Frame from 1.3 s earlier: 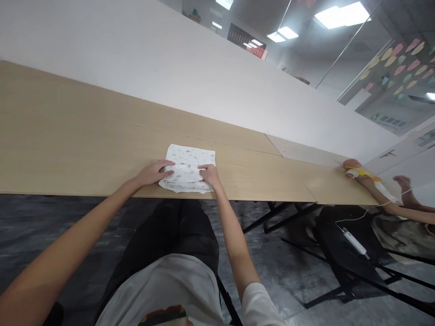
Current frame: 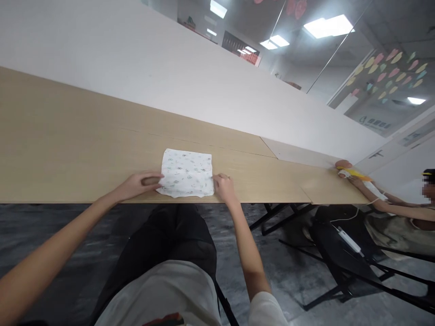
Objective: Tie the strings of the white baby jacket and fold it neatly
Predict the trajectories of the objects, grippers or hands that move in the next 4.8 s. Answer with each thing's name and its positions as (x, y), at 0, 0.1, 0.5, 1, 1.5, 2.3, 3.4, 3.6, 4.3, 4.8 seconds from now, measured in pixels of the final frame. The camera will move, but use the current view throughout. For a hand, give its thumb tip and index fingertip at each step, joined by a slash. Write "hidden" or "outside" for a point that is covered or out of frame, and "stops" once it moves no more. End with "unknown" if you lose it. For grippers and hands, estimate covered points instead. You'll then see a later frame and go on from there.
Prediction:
left hand: (163, 185)/(164, 177) (159, 191)/(160, 186) (162, 189)/(165, 190) (159, 165)/(159, 169) (167, 153)/(166, 155) (168, 159)/(164, 152) (168, 161)/(167, 162) stops
right hand: (217, 182)/(210, 179) (220, 186)/(212, 184) (215, 191)/(206, 189) (216, 170)/(211, 172) (212, 167)/(210, 165) stops

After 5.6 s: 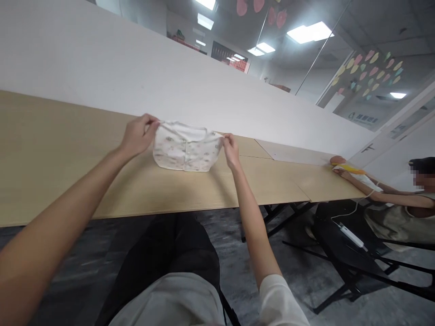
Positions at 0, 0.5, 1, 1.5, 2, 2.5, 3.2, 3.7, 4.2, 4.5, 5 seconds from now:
white patterned baby jacket: (186, 148) (180, 176) (182, 186) stops
left hand: (158, 123)/(158, 125) (160, 144)/(158, 143) (139, 168)/(134, 165) (167, 165)/(170, 165) (182, 171)/(184, 170) (182, 170)/(183, 171) (184, 170)/(185, 171) (182, 171)/(183, 173) (185, 176)/(185, 176) stops
right hand: (222, 137)/(220, 139) (209, 145)/(212, 147) (223, 172)/(222, 167) (205, 167)/(201, 164) (188, 170)/(185, 170) (188, 171)/(185, 171) (188, 171)/(184, 169) (192, 170)/(188, 166) (188, 170)/(185, 168) (187, 177)/(183, 174) (189, 175)/(185, 173)

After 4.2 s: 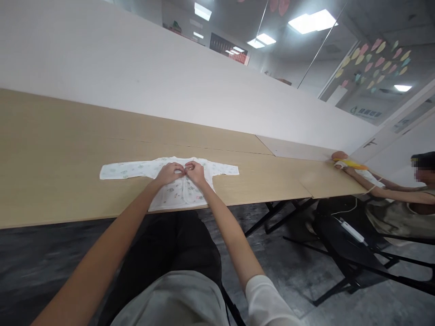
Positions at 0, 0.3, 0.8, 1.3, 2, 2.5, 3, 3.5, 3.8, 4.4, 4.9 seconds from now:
left hand: (185, 173)/(185, 174) (184, 174)/(185, 175) (185, 172)/(184, 173) (186, 174)/(185, 173) (183, 185)/(184, 185) (183, 184)/(183, 186) (185, 185)/(186, 184) (181, 167)/(184, 168) stops
right hand: (188, 168)/(185, 165) (187, 174)/(183, 172) (189, 173)/(185, 171) (185, 172)/(185, 169) (192, 184)/(186, 182) (189, 186)/(187, 182) (191, 184)/(188, 180) (185, 166)/(186, 168) (182, 166)/(184, 166) (183, 167)/(183, 165) (188, 167)/(186, 164)

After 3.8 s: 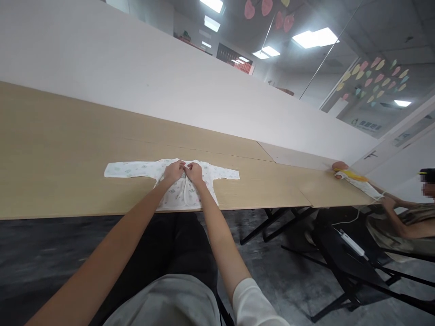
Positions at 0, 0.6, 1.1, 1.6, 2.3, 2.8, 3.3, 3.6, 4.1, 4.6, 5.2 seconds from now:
left hand: (182, 168)/(186, 166) (181, 168)/(185, 166) (184, 168)/(186, 167) (183, 168)/(186, 167) (184, 168)/(187, 167) (185, 168)/(187, 167) (184, 167)/(185, 167) (181, 168)/(183, 168) (183, 172)/(185, 173) (188, 177)/(187, 178) (187, 175)/(186, 176)
right hand: (184, 168)/(186, 168) (185, 169)/(186, 167) (190, 169)/(188, 166) (190, 170)/(187, 166) (190, 170)/(186, 165) (188, 169)/(187, 164) (190, 170)/(187, 166) (192, 170)/(188, 167) (186, 172)/(185, 171) (191, 177)/(188, 170) (190, 177)/(187, 170)

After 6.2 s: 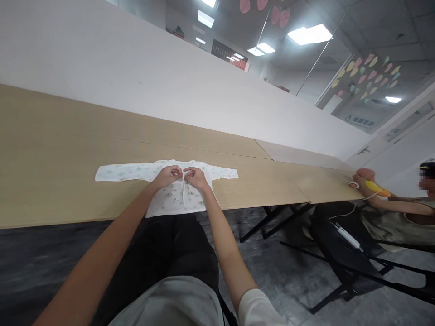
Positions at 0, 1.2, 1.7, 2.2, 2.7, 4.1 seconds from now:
left hand: (184, 175)/(181, 176) (182, 176)/(183, 174) (184, 174)/(185, 173) (180, 170)/(185, 168) (180, 178)/(185, 180) (186, 180)/(183, 180)

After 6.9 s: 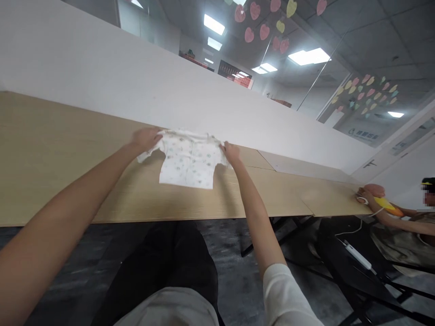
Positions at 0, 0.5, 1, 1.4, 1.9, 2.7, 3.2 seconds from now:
white patterned baby jacket: (189, 159) (183, 181) (177, 184) stops
left hand: (161, 137)/(156, 134) (143, 181)/(142, 181) (112, 181)/(116, 177) (105, 176)/(108, 175) unknown
right hand: (219, 147)/(224, 149) (216, 184)/(219, 184) (232, 189)/(229, 187) (237, 189)/(236, 186) (240, 183)/(237, 188) (238, 183)/(234, 184) (189, 171)/(189, 171)

